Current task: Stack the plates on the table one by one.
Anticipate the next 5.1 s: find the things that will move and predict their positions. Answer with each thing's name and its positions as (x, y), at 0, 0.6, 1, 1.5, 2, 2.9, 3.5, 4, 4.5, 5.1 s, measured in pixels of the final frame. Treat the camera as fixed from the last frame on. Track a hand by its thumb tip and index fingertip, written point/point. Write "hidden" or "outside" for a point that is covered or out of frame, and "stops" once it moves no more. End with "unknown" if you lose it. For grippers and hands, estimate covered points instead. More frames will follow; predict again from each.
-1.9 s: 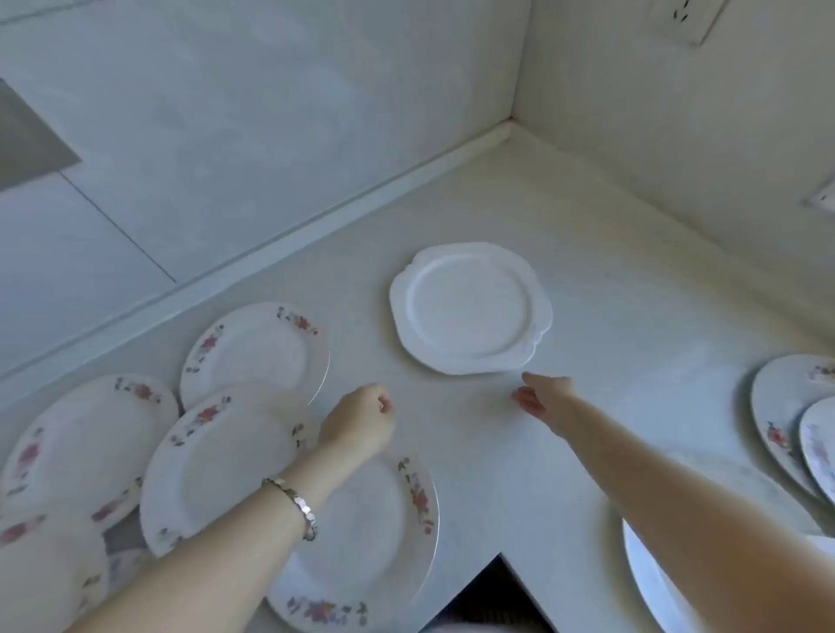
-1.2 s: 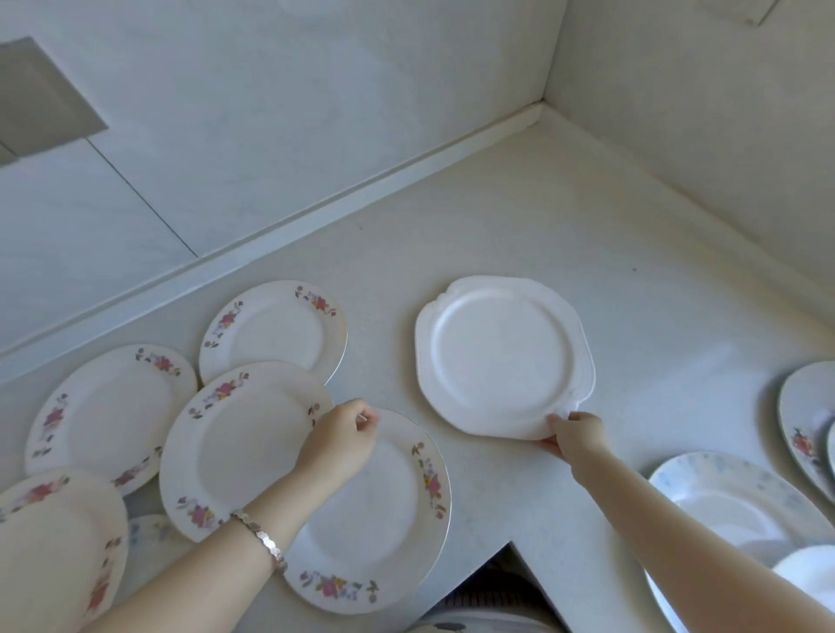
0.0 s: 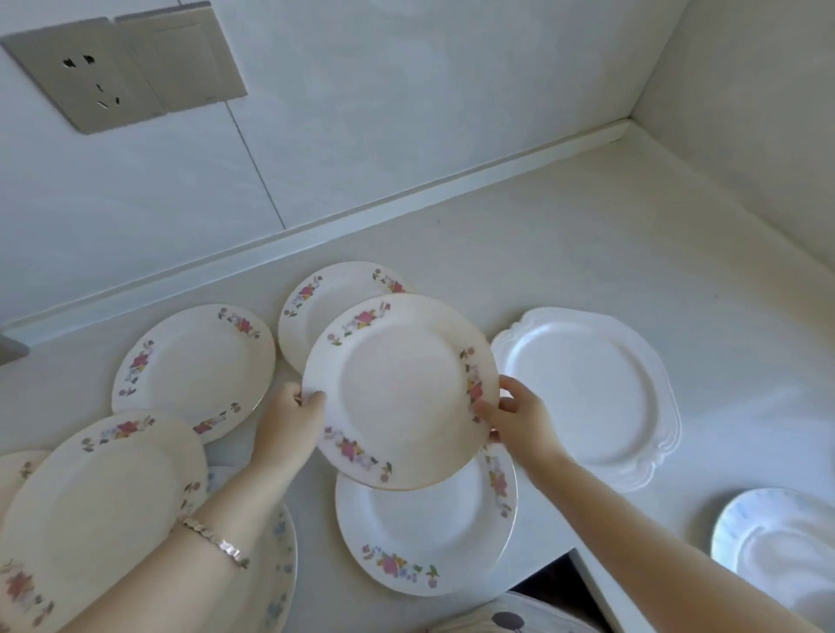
pink floral plate: (401, 390) (608, 410) (584, 394) (584, 397) (597, 397) hidden hidden hidden hidden hidden
pink floral plate: (425, 502) (425, 502) (425, 502) (424, 500) (406, 484) (590, 399) (583, 399) (580, 396) (582, 397) hidden
pink floral plate: (346, 317) (346, 317) (346, 317) (346, 317) (346, 317) (346, 317) (346, 317) (346, 317) (350, 323) (604, 390)
left hand: (316, 396)/(316, 409) (503, 393)/(517, 389) (452, 403)/(445, 378) (392, 412)/(377, 434) (360, 389)/(355, 411) (525, 347)/(500, 347) (525, 364)/(513, 384) (471, 364)/(450, 352) (373, 363)/(370, 354) (534, 410)/(541, 396)
right hand: (477, 407)/(471, 392) (667, 457)/(669, 435) (650, 424)/(661, 432) (637, 433)/(665, 459) (579, 436)/(583, 449) (640, 414)/(668, 404) (637, 412)/(670, 401) (635, 404)/(661, 424) (637, 403)/(659, 423) (675, 393)/(687, 380)

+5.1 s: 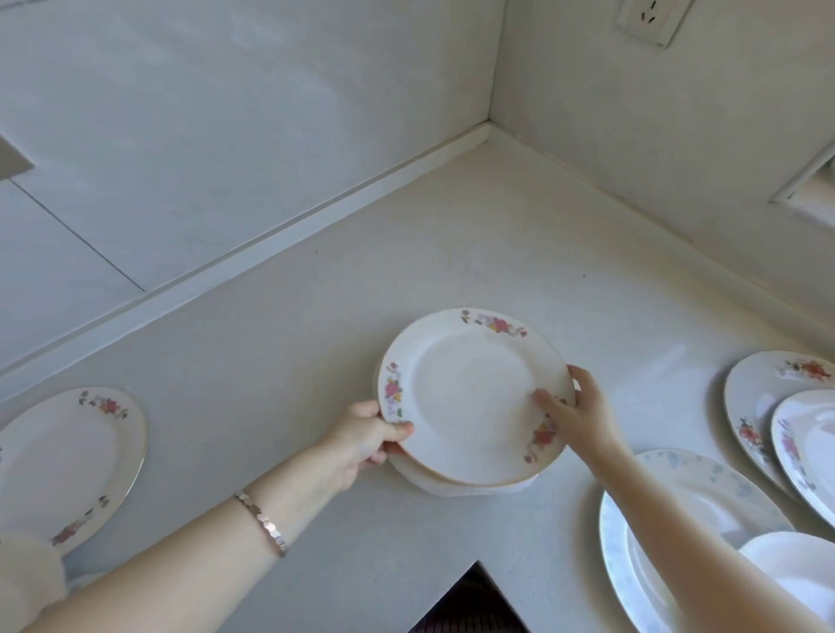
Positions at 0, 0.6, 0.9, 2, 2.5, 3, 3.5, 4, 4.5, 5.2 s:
pink floral plate: (476, 395) (467, 411) (469, 399) (462, 391) (462, 391) (462, 391) (462, 391) (462, 391) (462, 391) hidden
pink floral plate: (20, 585) (20, 585) (20, 585) (20, 585) (21, 632) (143, 490) (237, 471) (460, 402) (489, 402) (472, 399)
blue-patterned plate: (93, 600) (93, 600) (93, 600) (93, 600) (93, 600) outside outside (147, 488) (269, 370) (312, 364)
left hand: (407, 433)/(408, 418) (402, 431)/(394, 440) (398, 412)/(398, 416) outside outside outside outside (18, 509)/(54, 531) (160, 378)/(188, 400) (206, 359)/(223, 389)
right hand: (536, 385)/(551, 368) (524, 419)/(553, 396) (523, 419)/(549, 399) (115, 559)/(134, 540) (14, 598)/(30, 597) (141, 497)/(136, 513) (264, 476)/(268, 495) (517, 415)/(529, 423) (553, 407)/(559, 413) (523, 399)/(554, 380)

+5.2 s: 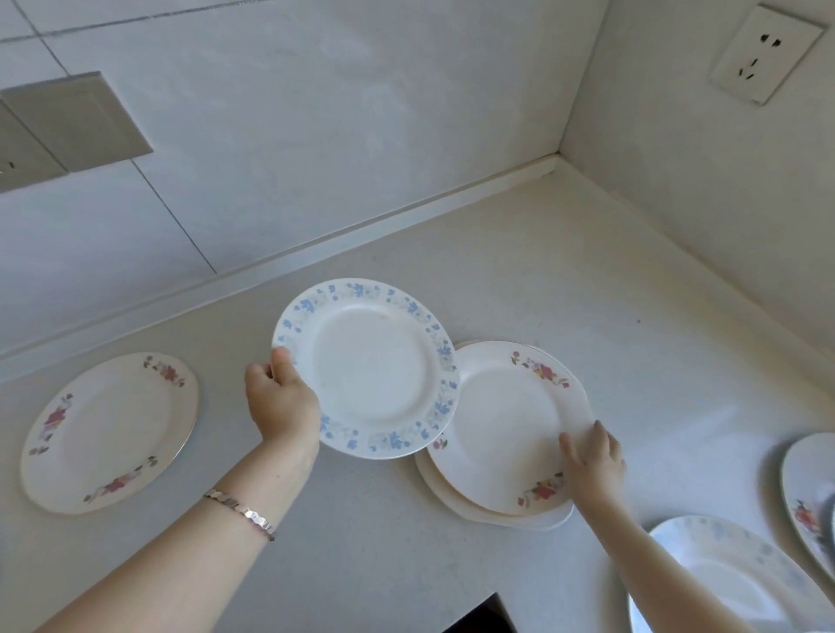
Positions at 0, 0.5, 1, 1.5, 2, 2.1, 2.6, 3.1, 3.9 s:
blue-patterned plate: (367, 367) (449, 402) (512, 435) (503, 433) (509, 433) (508, 431) (511, 407) stops
pink floral plate: (110, 432) (110, 432) (110, 432) (110, 432) (110, 432) (110, 432) (110, 432) (110, 432) (168, 435)
left hand: (275, 346)/(287, 377) (356, 362)/(365, 389) (432, 392)/(419, 412) (426, 406)/(422, 419) (431, 397)/(424, 381) (432, 398)/(425, 380) (300, 448)/(309, 452) (72, 572)/(73, 572) outside
right hand: (563, 437)/(597, 423) (541, 393)/(557, 384) (574, 432)/(602, 418) (561, 432)/(597, 416) (585, 422)/(593, 402) (583, 421)/(592, 401) (416, 439)/(408, 417) (128, 470)/(145, 464) (183, 465)/(213, 455)

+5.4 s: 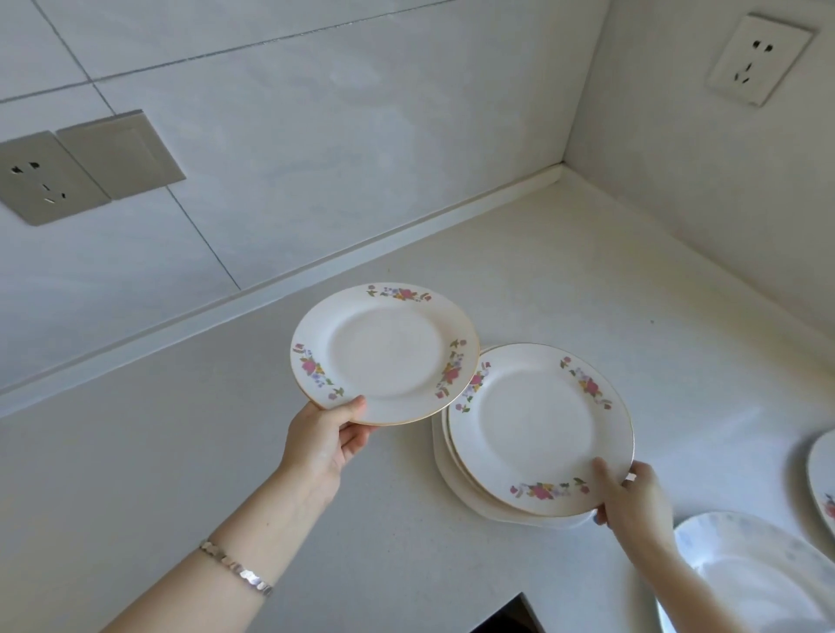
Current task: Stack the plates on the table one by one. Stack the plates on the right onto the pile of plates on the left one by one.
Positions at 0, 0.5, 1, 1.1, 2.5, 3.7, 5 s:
pink floral plate: (385, 354) (413, 361) (529, 418) (536, 427) (522, 424) stops
blue-patterned plate: hidden hidden hidden hidden outside outside (766, 520)
left hand: (365, 400)/(357, 384) (392, 409)/(385, 394) (479, 440)/(479, 436) (486, 445)/(480, 450) (489, 392)/(459, 365) (831, 618)/outside (641, 402)/(628, 430)
right hand: (600, 461)/(609, 470) (586, 456)/(620, 462) (583, 419)/(609, 412) (589, 429)/(618, 423) (604, 432)/(621, 420) outside outside

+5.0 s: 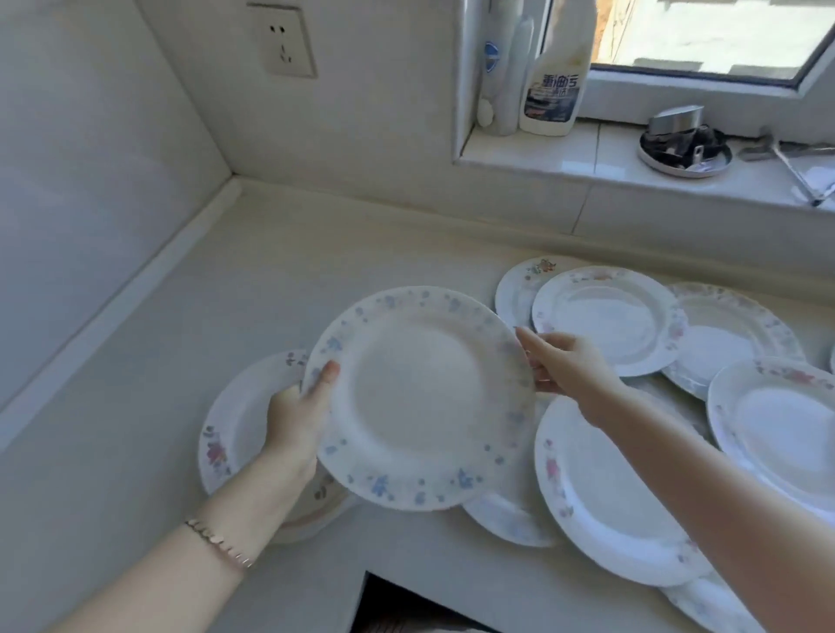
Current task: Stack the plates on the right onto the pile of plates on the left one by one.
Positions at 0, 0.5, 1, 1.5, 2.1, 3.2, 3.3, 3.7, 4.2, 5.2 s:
blue-patterned plate: (417, 398) (291, 420) (287, 430) (284, 441) (284, 441) (284, 441) (284, 441) hidden hidden hidden
pink floral plate: (629, 483) (629, 483) (629, 483) (629, 483) (625, 477) (315, 397) (300, 397) (274, 430) (285, 433) (291, 438)
blue-patterned plate: (528, 467) (528, 467) (528, 467) (528, 467) (528, 467) (517, 407) (503, 375) (453, 340) (413, 355) (298, 423)
left hand: (333, 362)/(340, 389) (221, 427)/(226, 454) (221, 442)/(219, 495) (404, 425)/(396, 413) (545, 452)/(553, 457) (253, 435)/(256, 425) (240, 436)/(242, 419) (209, 472)/(212, 470) (210, 470)/(203, 511) (194, 447)/(193, 430)
right hand: (515, 330)/(510, 352) (466, 388)/(460, 396) (474, 398)/(466, 407) (525, 408)/(518, 417) (669, 421)/(657, 426) (546, 363)/(573, 369) (544, 341)/(566, 351) (512, 323)/(532, 342) (482, 335)/(500, 349) (355, 383)/(374, 374)

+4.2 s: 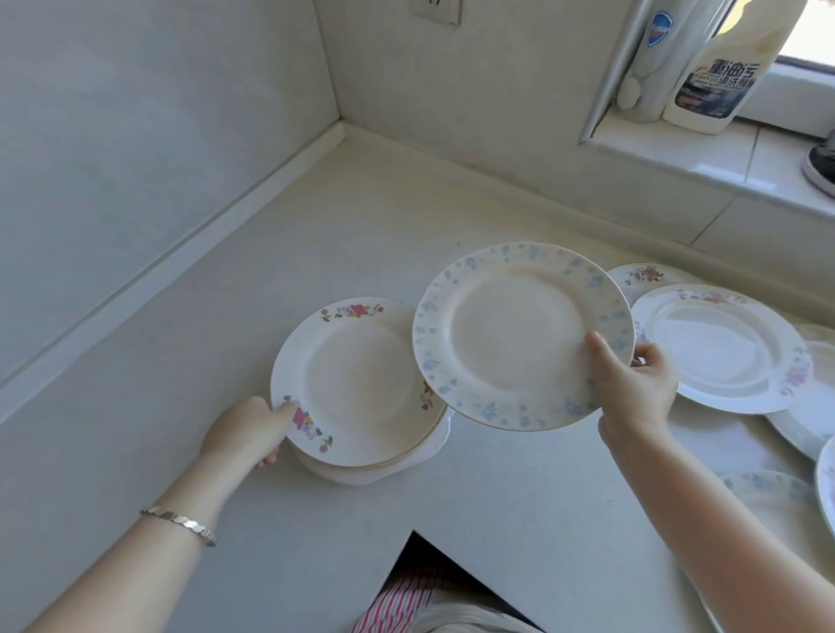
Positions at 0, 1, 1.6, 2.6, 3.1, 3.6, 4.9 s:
blue-patterned plate: (523, 335) (381, 376) (360, 373) stops
pink floral plate: (720, 348) (720, 348) (720, 348) (720, 348) (708, 348) (677, 333) (400, 337)
red and pink floral plate: (659, 311) (659, 311) (659, 311) (659, 311) (659, 311) hidden (623, 299)
left hand: (290, 399)/(277, 434) (278, 374)/(275, 358) (283, 339)/(304, 331) (355, 283)/(346, 285) (556, 325)/(559, 335) (594, 316)/(596, 330) (343, 308)/(342, 321)
right hand: (594, 331)/(615, 350) (439, 350)/(456, 345) (434, 326)/(432, 329) (464, 372)/(450, 383) (735, 387)/(733, 398) (725, 391)/(722, 376) (618, 350)/(625, 344)

